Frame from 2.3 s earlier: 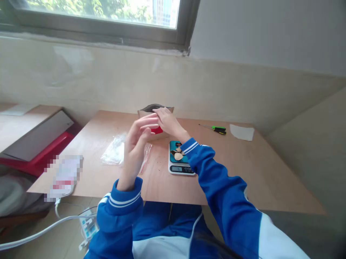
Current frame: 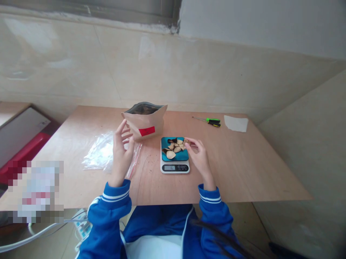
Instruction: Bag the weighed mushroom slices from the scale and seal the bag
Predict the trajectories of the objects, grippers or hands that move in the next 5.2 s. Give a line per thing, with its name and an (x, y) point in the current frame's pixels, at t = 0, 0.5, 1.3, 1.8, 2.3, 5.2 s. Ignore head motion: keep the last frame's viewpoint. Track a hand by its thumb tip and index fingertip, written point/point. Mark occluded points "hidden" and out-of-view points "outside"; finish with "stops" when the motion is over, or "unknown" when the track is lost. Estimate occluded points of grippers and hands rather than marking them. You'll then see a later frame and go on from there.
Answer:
bunch of dried mushroom slices: (174, 147) (174, 147) (174, 147) (174, 147) (176, 147) (162, 155)
clear zip bag with red seal: (133, 159) (130, 156) (140, 157) (141, 157) (146, 157) (155, 161)
left hand: (135, 137)/(125, 122) (131, 164)/(126, 157) (137, 166)/(136, 159) (134, 162)/(132, 164) (141, 152)/(137, 156) (148, 155)/(145, 161)
right hand: (186, 143)/(184, 139) (145, 105)/(146, 109) (141, 168)/(143, 166) (176, 154)/(171, 152) (177, 150)/(174, 138) (164, 157)/(159, 150)

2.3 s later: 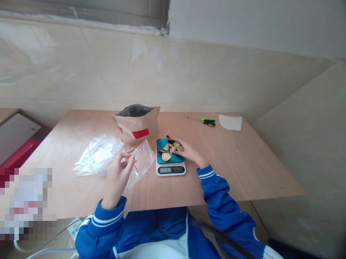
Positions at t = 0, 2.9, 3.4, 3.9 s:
bunch of dried mushroom slices: (170, 149) (154, 158) (146, 166) (142, 169)
clear zip bag with red seal: (139, 161) (149, 164) (145, 164) (142, 165)
left hand: (134, 156)/(131, 160) (141, 158)/(140, 164) (132, 160)/(131, 166) (130, 164)/(130, 169)
right hand: (172, 151)/(169, 140) (157, 160)/(153, 153) (165, 155)/(159, 150) (164, 155)/(164, 148)

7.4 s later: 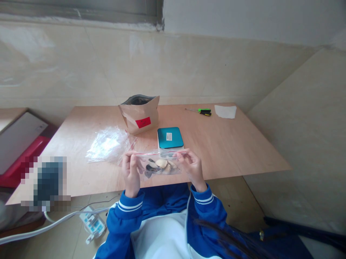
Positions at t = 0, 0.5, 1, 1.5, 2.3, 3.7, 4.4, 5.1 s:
bunch of dried mushroom slices: (160, 165) (159, 165) (159, 168) (159, 170) (158, 171) (155, 171) (154, 170) (153, 167)
clear zip bag with red seal: (160, 163) (159, 164) (158, 166) (158, 167) (157, 168) (152, 168) (152, 168) (152, 165)
left hand: (134, 154)/(137, 157) (148, 160)/(149, 162) (155, 161)/(157, 162) (157, 162)/(158, 163) (157, 163)/(160, 164) (152, 162)/(152, 163) (142, 162)/(142, 163) (126, 153)/(134, 159)
right hand: (176, 153)/(175, 155) (175, 156)/(176, 145) (162, 159)/(162, 162) (162, 160)/(162, 164) (164, 159)/(161, 166) (157, 163)/(154, 166) (162, 162)/(158, 164) (170, 160)/(162, 160)

